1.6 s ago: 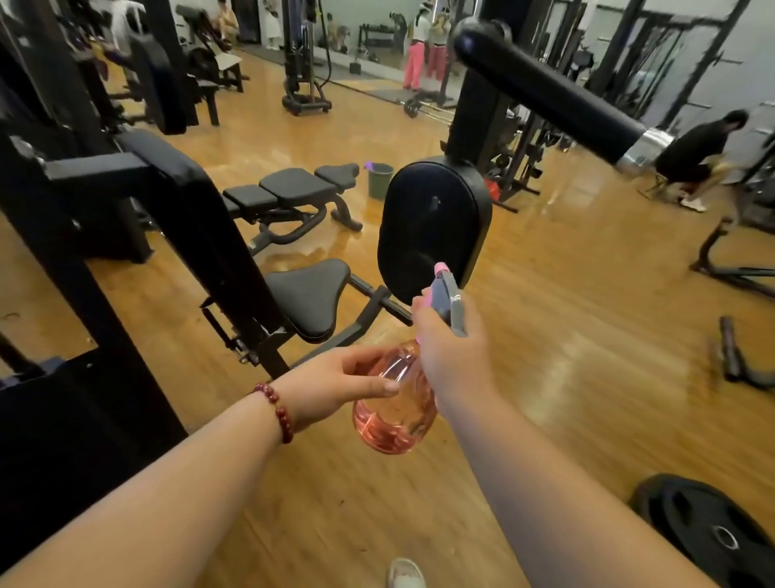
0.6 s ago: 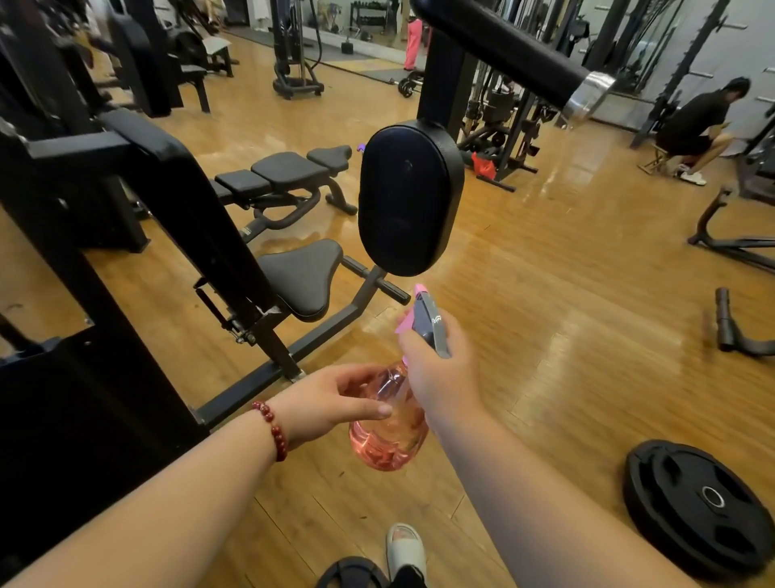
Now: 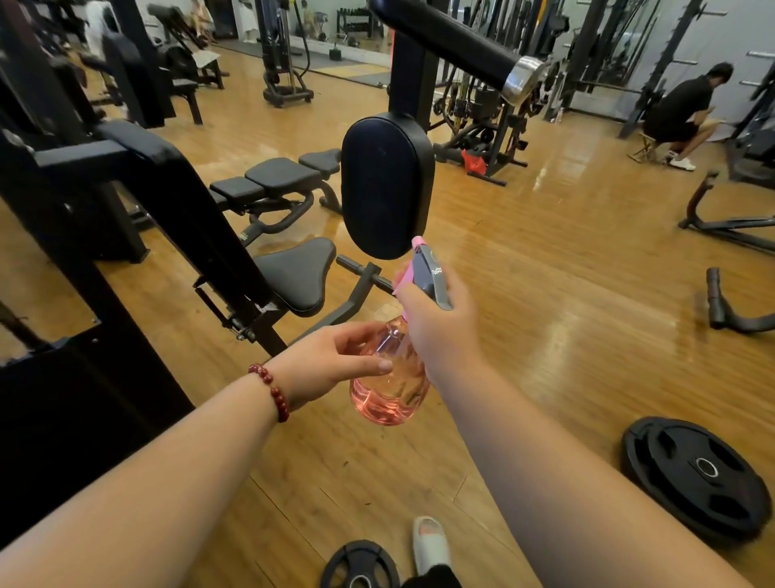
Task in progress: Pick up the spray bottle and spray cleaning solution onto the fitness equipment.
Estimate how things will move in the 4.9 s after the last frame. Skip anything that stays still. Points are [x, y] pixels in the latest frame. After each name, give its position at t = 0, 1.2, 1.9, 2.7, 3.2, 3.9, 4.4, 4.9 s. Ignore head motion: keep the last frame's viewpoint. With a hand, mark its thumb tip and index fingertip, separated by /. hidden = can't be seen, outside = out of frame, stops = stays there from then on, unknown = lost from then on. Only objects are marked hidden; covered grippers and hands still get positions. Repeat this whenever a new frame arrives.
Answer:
pink spray bottle with grey trigger head: [397, 352] [565, 365] [559, 290] [515, 207] [482, 168] [436, 131] [417, 117] [402, 107]
left hand: [392, 368]/[396, 330] [581, 386]/[564, 348] [574, 296]/[568, 275] [527, 203]/[517, 190] [492, 166]/[485, 155] [444, 127]/[435, 122] [423, 113]/[415, 109] [408, 104]/[400, 104]
right hand: [403, 281]/[400, 277] [580, 329]/[575, 312] [567, 262]/[563, 251] [518, 188]/[514, 189] [484, 149]/[481, 152] [436, 114]/[433, 115] [416, 105]/[414, 101] [402, 96]/[399, 90]

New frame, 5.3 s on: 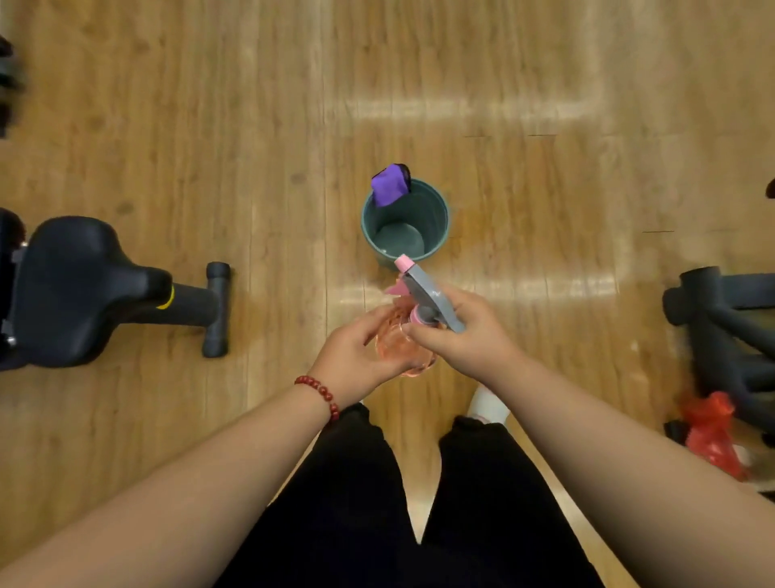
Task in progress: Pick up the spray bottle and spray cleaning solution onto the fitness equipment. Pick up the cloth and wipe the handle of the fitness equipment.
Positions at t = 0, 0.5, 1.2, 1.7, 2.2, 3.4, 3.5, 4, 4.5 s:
pink spray bottle with grey trigger head: [409, 325] [459, 258] [417, 289] stops
left hand: [420, 361]/[411, 301] [494, 268]/[465, 231] [404, 301]/[395, 296] [412, 315]/[406, 317] [426, 302]/[416, 296] [377, 222]/[364, 222] [372, 227]/[358, 226] [373, 223]/[354, 222] [376, 194]/[362, 192]
right hand: [408, 322]/[392, 285] [466, 251]/[459, 232] [412, 290]/[407, 286] [421, 300]/[415, 291] [446, 291]/[432, 275] [390, 184]/[388, 180] [386, 189]/[381, 180] [384, 182]/[375, 178] [391, 161]/[384, 165]

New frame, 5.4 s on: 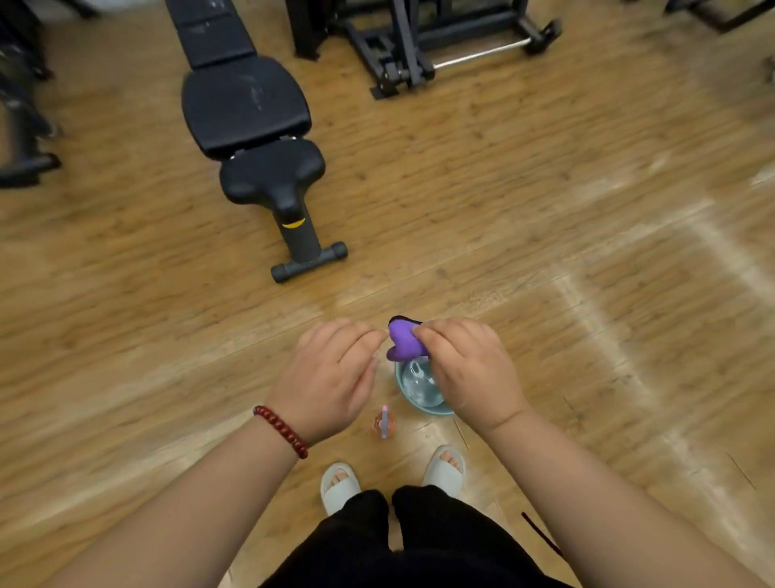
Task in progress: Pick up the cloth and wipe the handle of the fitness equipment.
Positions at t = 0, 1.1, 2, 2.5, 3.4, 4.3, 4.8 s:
purple cloth with black edging: [408, 339] [731, 223] outside outside outside outside outside
left hand: [374, 356]/[383, 330] [756, 225]/[746, 201] outside outside outside outside outside
right hand: [435, 348]/[417, 327] outside outside outside outside outside outside

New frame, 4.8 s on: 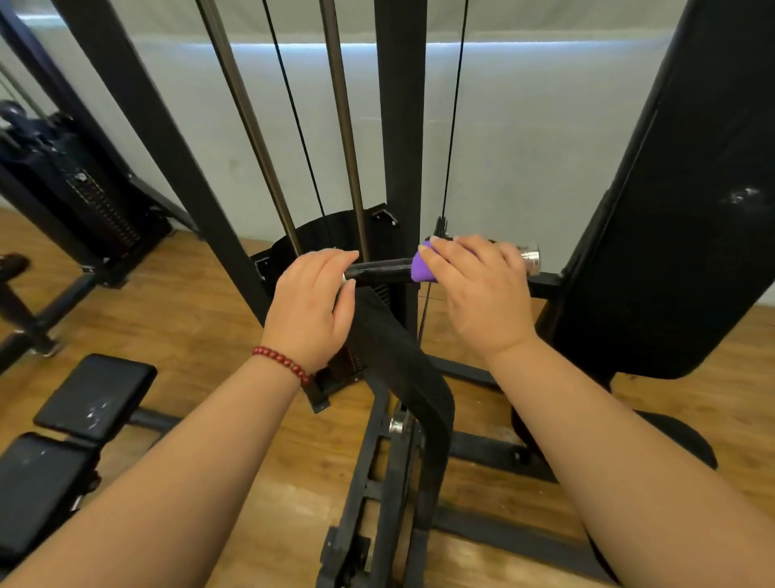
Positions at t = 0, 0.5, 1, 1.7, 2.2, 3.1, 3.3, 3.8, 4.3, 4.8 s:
purple cloth with black edging: [426, 263] [430, 252] [421, 265] [423, 264] [407, 262] [446, 255] [443, 261] [472, 256] [473, 257] [479, 280]
left hand: [351, 281]/[351, 257] [338, 270]/[347, 257] [333, 268]/[351, 254] [333, 272]/[352, 256] [346, 268]/[365, 260] [378, 267]/[405, 247] [378, 270]/[407, 247] [396, 278]/[430, 238] [425, 268]/[463, 241] [416, 265]/[461, 245]
right hand: [453, 292]/[435, 248] [425, 278]/[409, 247] [421, 287]/[410, 254] [431, 290]/[418, 250] [387, 280]/[396, 255] [439, 275]/[448, 248] [419, 281]/[433, 256] [463, 274]/[479, 246] [450, 270]/[479, 248] [495, 270]/[535, 269]

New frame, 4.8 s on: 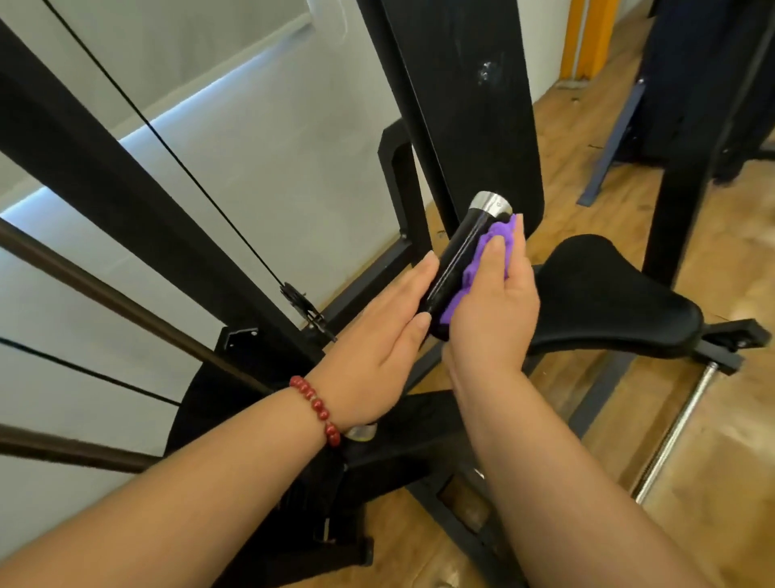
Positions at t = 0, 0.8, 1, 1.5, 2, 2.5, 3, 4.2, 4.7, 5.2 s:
purple cloth with black edging: [480, 267] [459, 307] [454, 319] [427, 376] [418, 389] [421, 420] [447, 361] [530, 232] [528, 214] [518, 229]
left hand: [424, 318]/[432, 256] [419, 313]/[433, 258] [416, 310]/[435, 256] [401, 334]/[409, 277] [387, 353]/[405, 306] [387, 355]/[401, 308] [394, 353]/[404, 295] [483, 211]/[483, 173] [485, 210]/[466, 183] [483, 211]/[452, 188]
right hand: [493, 241]/[513, 208] [475, 278]/[456, 261] [473, 284]/[450, 269] [447, 330]/[422, 316] [425, 340]/[401, 337] [410, 377]/[391, 379] [445, 323]/[421, 316] [510, 198]/[503, 169] [499, 166]/[486, 162] [498, 179]/[493, 191]

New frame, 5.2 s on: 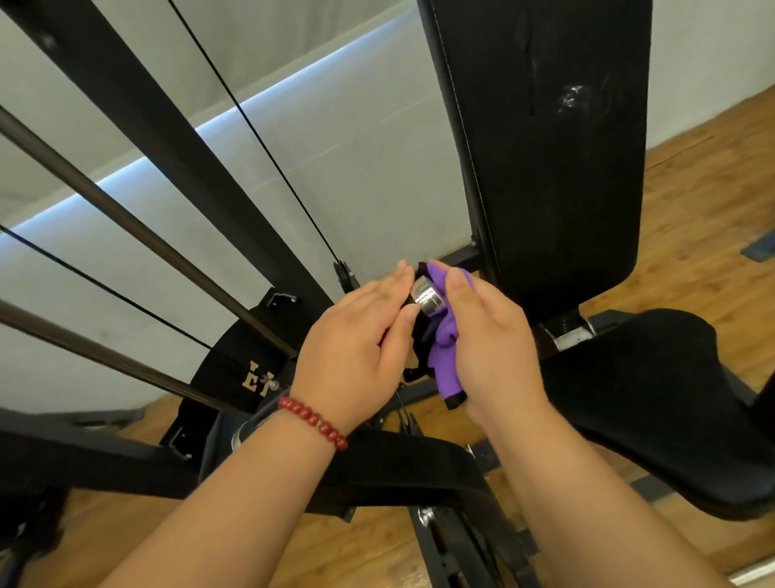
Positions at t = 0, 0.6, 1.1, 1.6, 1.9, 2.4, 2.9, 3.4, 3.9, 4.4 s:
purple cloth with black edging: [442, 333] [434, 337] [394, 385] [383, 409] [424, 373] [465, 305] [478, 323] [445, 281] [427, 289] [439, 282]
left hand: [409, 303]/[406, 260] [402, 323]/[403, 272] [316, 386]/[319, 328] [302, 396]/[298, 331] [335, 377]/[332, 316] [402, 299]/[372, 259] [403, 303]/[372, 257] [409, 299]/[381, 256] [360, 343]/[300, 319] [356, 346]/[302, 316]
right hand: [446, 269]/[424, 285] [456, 274]/[425, 283] [425, 329]/[392, 325] [403, 359]/[384, 348] [462, 327]/[423, 325] [438, 253]/[415, 272] [436, 273]/[413, 296] [418, 240]/[394, 239] [364, 295]/[358, 315] [363, 307]/[364, 330]

